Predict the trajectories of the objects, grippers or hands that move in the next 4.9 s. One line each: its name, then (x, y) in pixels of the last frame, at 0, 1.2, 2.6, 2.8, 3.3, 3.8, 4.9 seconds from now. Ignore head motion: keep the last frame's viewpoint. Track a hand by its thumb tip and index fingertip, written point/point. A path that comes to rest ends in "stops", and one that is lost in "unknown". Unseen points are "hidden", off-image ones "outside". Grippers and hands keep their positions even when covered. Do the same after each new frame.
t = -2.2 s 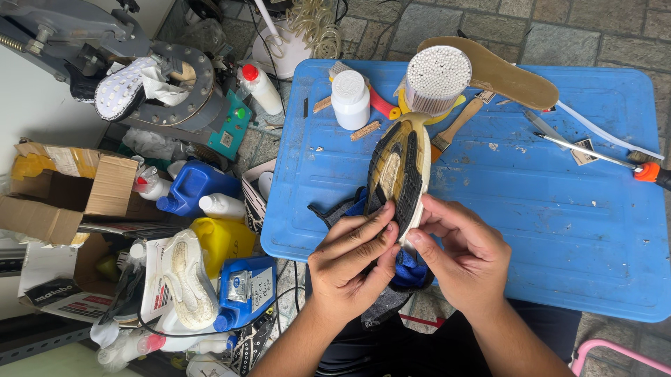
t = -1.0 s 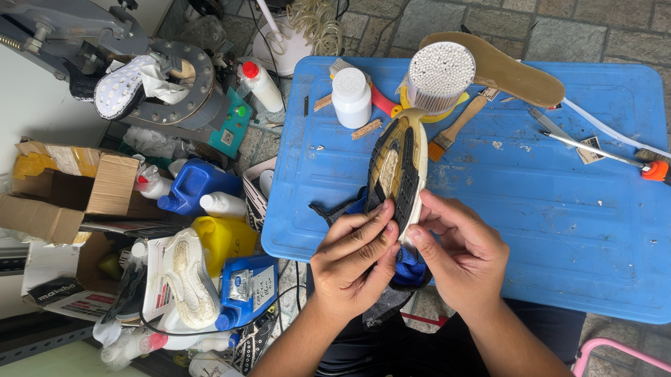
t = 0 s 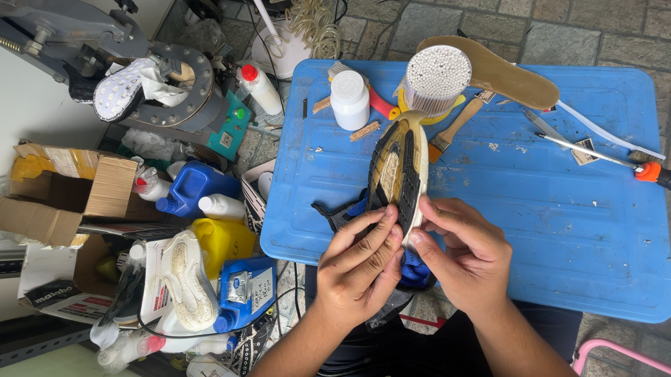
shoe sole with black and amber tread and white foam: (399, 181) (412, 179) (451, 220) (452, 220) (454, 222) (453, 209) (446, 190)
gray and blue cloth: (410, 272) (418, 266) (440, 264) (443, 264) (447, 265) (445, 253) (440, 259)
left hand: (401, 250)/(402, 228) (410, 261)/(411, 223) (415, 214)/(392, 181) (420, 218)/(400, 167) (432, 225)/(405, 171) (446, 195)/(441, 170) (415, 229)/(401, 222)
right hand: (414, 238)/(423, 203) (413, 212)/(419, 198) (490, 222)/(479, 196) (489, 218)/(476, 192) (486, 220)/(474, 203) (482, 188)/(474, 172) (442, 223)/(453, 197)

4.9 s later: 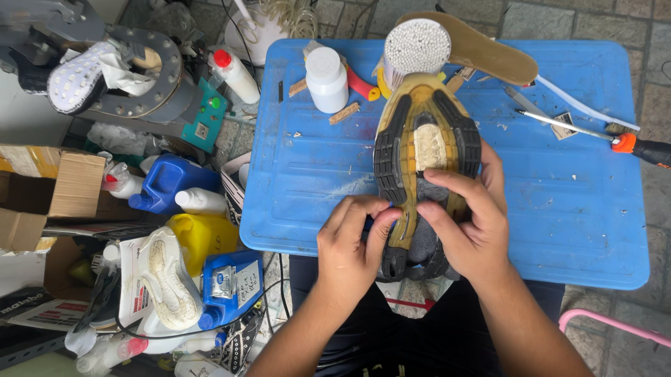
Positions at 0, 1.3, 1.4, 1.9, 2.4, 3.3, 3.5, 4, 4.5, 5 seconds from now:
shoe sole with black and amber tread and white foam: (427, 173) (417, 174) (406, 175) (403, 174) (423, 163) (414, 160) (413, 160) (412, 158) (411, 156) (403, 157)
gray and blue cloth: (423, 243) (419, 234) (413, 226) (411, 232) (416, 237) (427, 254) (428, 253) (425, 251) (425, 249) (429, 244)
left hand: (397, 214)/(383, 207) (377, 219)/(373, 224) (371, 218)/(369, 224) (369, 214)/(367, 220) (413, 223)/(398, 232) (419, 201)/(401, 171) (418, 200)/(400, 171) (412, 194)/(395, 166) (416, 195)/(399, 169) (451, 251)/(419, 193)
right hand: (423, 206)/(433, 179) (435, 206)/(426, 200) (451, 194)/(465, 172) (452, 226)/(440, 218) (424, 206)/(436, 170) (443, 207)/(434, 170) (441, 207)/(431, 173) (436, 206)/(429, 179) (435, 208)/(425, 179) (441, 209)/(429, 179)

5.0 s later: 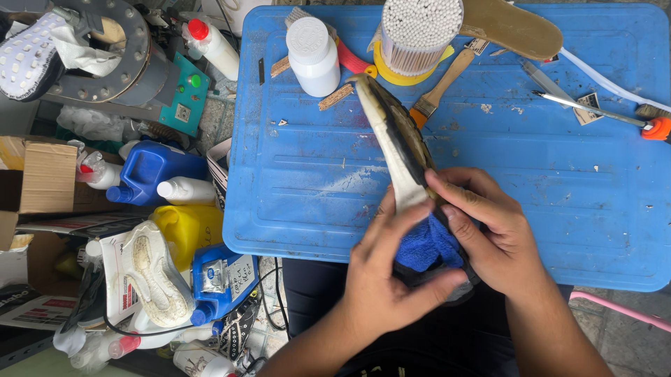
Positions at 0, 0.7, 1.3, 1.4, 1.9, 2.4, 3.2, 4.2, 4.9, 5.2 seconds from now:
shoe sole with black and amber tread and white foam: (402, 155) (385, 162) (387, 168) (379, 168) (386, 169) (394, 165) (395, 165) (414, 173) (406, 189) (411, 194)
gray and blue cloth: (432, 257) (429, 268) (417, 272) (413, 273) (412, 275) (414, 276) (424, 277) (408, 290) (413, 280) (414, 284)
left hand: (458, 267)/(420, 201) (419, 238)/(418, 226) (405, 247)/(394, 239) (396, 228)/(371, 208) (403, 228)/(379, 195) (407, 225)/(385, 191) (408, 225)/(383, 191) (411, 238)/(376, 186) (393, 232)/(384, 199) (397, 243)/(390, 205)
right hand: (445, 213)/(431, 179) (433, 251)/(420, 189) (429, 239)/(431, 194) (421, 242)/(427, 199) (425, 253)/(420, 201) (426, 252)/(418, 201) (435, 241)/(425, 217) (418, 255)/(425, 228) (426, 242)/(444, 177) (434, 239)/(448, 180)

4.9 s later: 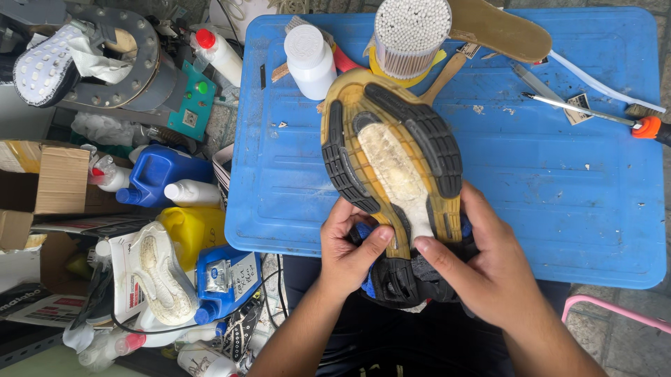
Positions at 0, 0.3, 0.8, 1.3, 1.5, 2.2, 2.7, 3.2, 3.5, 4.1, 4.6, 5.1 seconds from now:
shoe sole with black and amber tread and white foam: (402, 188) (406, 193) (407, 197) (404, 202) (406, 203) (413, 195) (417, 184) (359, 185) (380, 197) (422, 189) (419, 181) (418, 180)
gray and blue cloth: (409, 279) (409, 282) (408, 284) (405, 286) (404, 286) (420, 284) (427, 287) (390, 272) (405, 297) (410, 300) (412, 294) (412, 292)
left hand: (390, 231)/(381, 199) (393, 242)/(387, 205) (400, 240)/(395, 212) (402, 244)/(398, 214) (404, 247)/(397, 217) (405, 243)/(394, 198) (413, 244)/(402, 202) (349, 199)/(357, 170) (360, 210)/(367, 173) (402, 228)/(407, 204) (404, 225)/(407, 200) (402, 220)/(409, 200)
right hand: (421, 241)/(438, 176) (428, 238)/(441, 180) (426, 238)/(449, 185) (424, 243)/(447, 189) (427, 244)/(448, 196) (428, 236)/(438, 190) (428, 235)/(434, 187) (425, 270)/(440, 273) (460, 265)/(459, 255) (442, 228)/(441, 206) (431, 223)/(437, 201) (430, 226)/(435, 199)

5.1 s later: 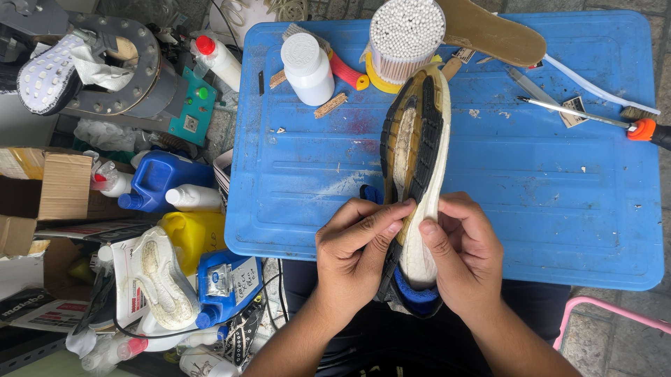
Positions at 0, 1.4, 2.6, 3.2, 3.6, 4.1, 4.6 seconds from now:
shoe sole with black and amber tread and white foam: (415, 183) (429, 181) (454, 179) (434, 184) (433, 183) (434, 184) (428, 181)
gray and blue cloth: (409, 295) (421, 297) (409, 270) (399, 284) (400, 283) (400, 284) (405, 288)
left hand: (399, 223)/(406, 203) (413, 243)/(413, 227) (400, 231)/(362, 185) (422, 239)/(408, 184) (423, 240)/(412, 186) (424, 241)/(406, 183) (414, 242)/(399, 191)
right hand: (427, 229)/(432, 202) (447, 224)/(454, 199) (481, 222)/(473, 168) (473, 193)/(457, 156) (461, 196)/(448, 148) (455, 204)/(444, 158) (457, 220)/(453, 188)

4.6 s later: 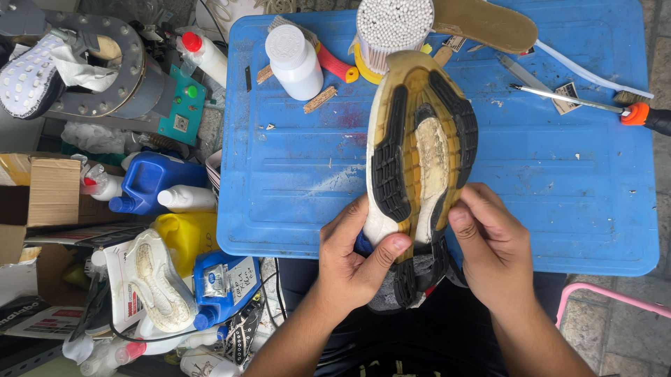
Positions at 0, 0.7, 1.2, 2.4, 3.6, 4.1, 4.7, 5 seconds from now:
shoe sole with black and amber tread and white foam: (420, 176) (423, 174) (424, 179) (391, 179) (441, 218) (442, 229) (434, 232) (445, 227)
gray and blue cloth: (401, 285) (415, 284) (421, 285) (402, 288) (349, 254) (347, 254) (283, 226) (291, 229)
left hand: (408, 239)/(392, 186) (418, 228)/(399, 189) (420, 237)/(401, 197) (393, 227)/(375, 178) (390, 163)/(381, 188) (356, 144)/(359, 170) (216, 151)/(246, 178) (301, 181)/(288, 173)
right hand: (451, 214)/(447, 182) (446, 214)/(452, 178) (442, 224)/(451, 186) (429, 223)/(416, 184) (419, 294)/(440, 257) (386, 271)/(385, 206) (397, 270)/(387, 205) (416, 256)/(424, 192)

